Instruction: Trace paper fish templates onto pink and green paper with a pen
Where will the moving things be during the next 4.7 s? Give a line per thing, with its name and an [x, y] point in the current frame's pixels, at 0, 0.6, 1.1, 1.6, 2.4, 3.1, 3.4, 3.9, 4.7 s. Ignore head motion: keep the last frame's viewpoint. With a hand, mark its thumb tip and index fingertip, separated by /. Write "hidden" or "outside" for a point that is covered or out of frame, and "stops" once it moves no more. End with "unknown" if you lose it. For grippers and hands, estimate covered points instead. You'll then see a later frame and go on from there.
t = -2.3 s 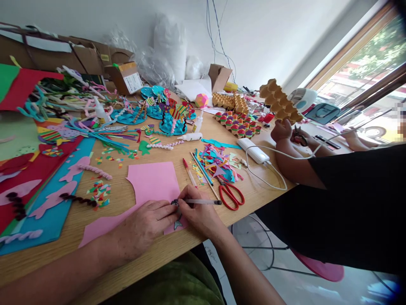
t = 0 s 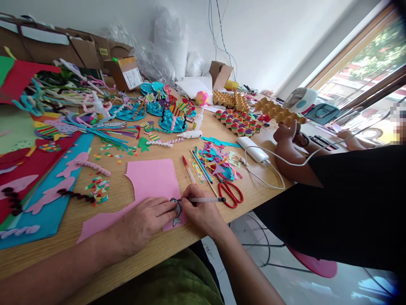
clear pen with black ends: [202, 200] [195, 195] [195, 195] [195, 198] [195, 195] [193, 197] [193, 199] [195, 196] [194, 203]
left hand: [169, 214]/[180, 213] [168, 216]/[181, 214] [168, 217]/[178, 216] [167, 221]/[176, 217] [165, 219]/[175, 218] [164, 220]/[175, 219] [164, 221]/[170, 222] [164, 221]/[172, 219] [164, 219]/[164, 226]
right hand: [184, 202]/[185, 204] [179, 198]/[179, 200] [178, 198]/[179, 200] [177, 201]/[176, 203] [180, 197]/[179, 199] [176, 200]/[175, 202] [175, 204]/[173, 206] [177, 199]/[177, 200] [175, 207]/[174, 209]

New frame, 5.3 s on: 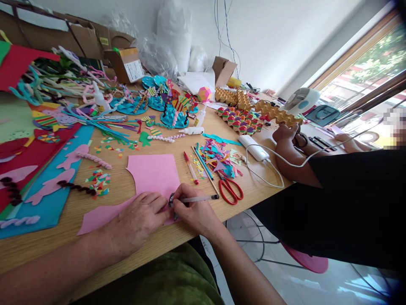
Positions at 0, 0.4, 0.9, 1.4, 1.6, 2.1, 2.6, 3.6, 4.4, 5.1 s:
clear pen with black ends: [195, 199] [196, 200] [195, 199] [205, 197] [203, 206] [215, 208] [199, 207] [200, 210] [200, 210] [204, 214]
left hand: [164, 213]/[165, 220] [165, 212]/[164, 220] [165, 214]/[165, 221] [167, 213]/[174, 212] [168, 213]/[174, 213] [165, 203]/[176, 211] [166, 201]/[171, 208] [166, 202]/[171, 212] stops
right hand: [176, 203]/[175, 204] [175, 205]/[174, 206] [175, 204]/[174, 205] [180, 198]/[180, 199] [181, 198]/[182, 198] [191, 203]/[193, 206] [177, 208]/[176, 209] [178, 212]/[177, 215] [178, 211]/[177, 214] [181, 216]/[180, 218]

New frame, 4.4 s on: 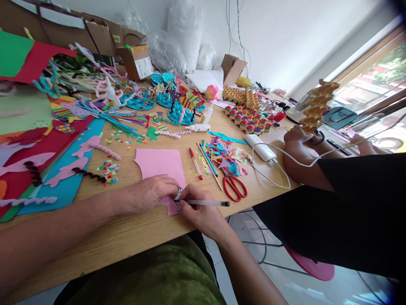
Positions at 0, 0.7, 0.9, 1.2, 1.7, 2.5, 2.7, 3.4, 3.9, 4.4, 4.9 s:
clear pen with black ends: [204, 202] [207, 207] [208, 206] [207, 205] [208, 205] [209, 210] [209, 213] [210, 213] [210, 214] [212, 213] [212, 211]
left hand: [172, 193]/[174, 204] [174, 193]/[176, 205] [173, 194]/[177, 204] [174, 196]/[179, 206] [174, 200]/[180, 207] [173, 200]/[179, 208] [173, 199]/[178, 207] [173, 199]/[178, 208] [174, 199]/[180, 211] [172, 199]/[181, 212] [171, 205]/[171, 217]
right hand: [182, 203]/[181, 205] [185, 207]/[184, 209] [186, 207]/[185, 209] [186, 207]/[185, 209] [188, 206]/[186, 209] [187, 211]/[186, 214] [187, 213]/[185, 215] [188, 213]/[186, 215] stops

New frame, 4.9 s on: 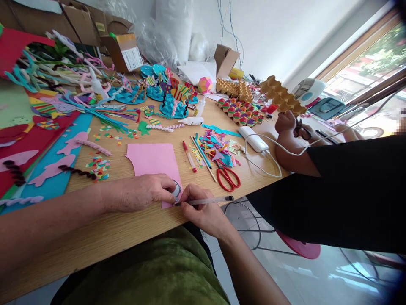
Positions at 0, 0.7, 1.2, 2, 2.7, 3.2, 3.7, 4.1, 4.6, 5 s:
left hand: [165, 199]/[166, 210] [167, 199]/[165, 211] [166, 199]/[170, 209] [166, 199]/[173, 209] [164, 199]/[169, 210] [162, 198]/[170, 209] [164, 199]/[170, 210] [163, 197]/[170, 208] [165, 198]/[178, 206] [167, 198]/[179, 206]
right hand: [184, 206]/[182, 207] [183, 206]/[181, 208] [184, 205]/[182, 207] [184, 205]/[183, 207] [185, 201]/[184, 204] [189, 203]/[189, 205] [186, 202]/[184, 205] [191, 203]/[191, 205] stops

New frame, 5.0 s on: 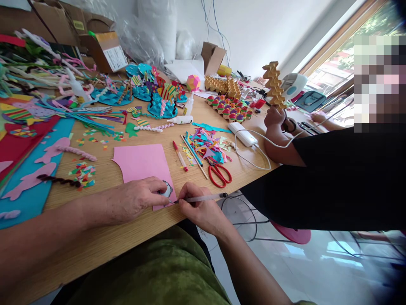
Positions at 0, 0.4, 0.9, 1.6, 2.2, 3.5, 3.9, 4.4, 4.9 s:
clear pen with black ends: [200, 198] [198, 197] [196, 192] [195, 195] [194, 189] [196, 189] stops
right hand: [182, 202]/[182, 204] [179, 201]/[178, 203] [178, 197]/[178, 199] [177, 198]/[176, 201] [177, 196]/[177, 197] [178, 192]/[179, 195] stops

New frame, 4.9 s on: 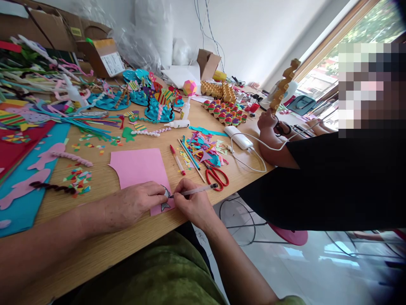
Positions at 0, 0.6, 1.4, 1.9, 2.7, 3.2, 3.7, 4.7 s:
clear pen with black ends: [193, 191] [194, 189] [195, 185] [193, 189] [196, 187] [195, 190] [193, 187] [182, 180]
right hand: [177, 196]/[177, 197] [177, 193]/[177, 194] [179, 190]/[179, 190] [177, 193]/[178, 194] [178, 192]/[179, 192] [178, 196]/[177, 196] [177, 191]/[178, 192] [169, 184]/[167, 185]

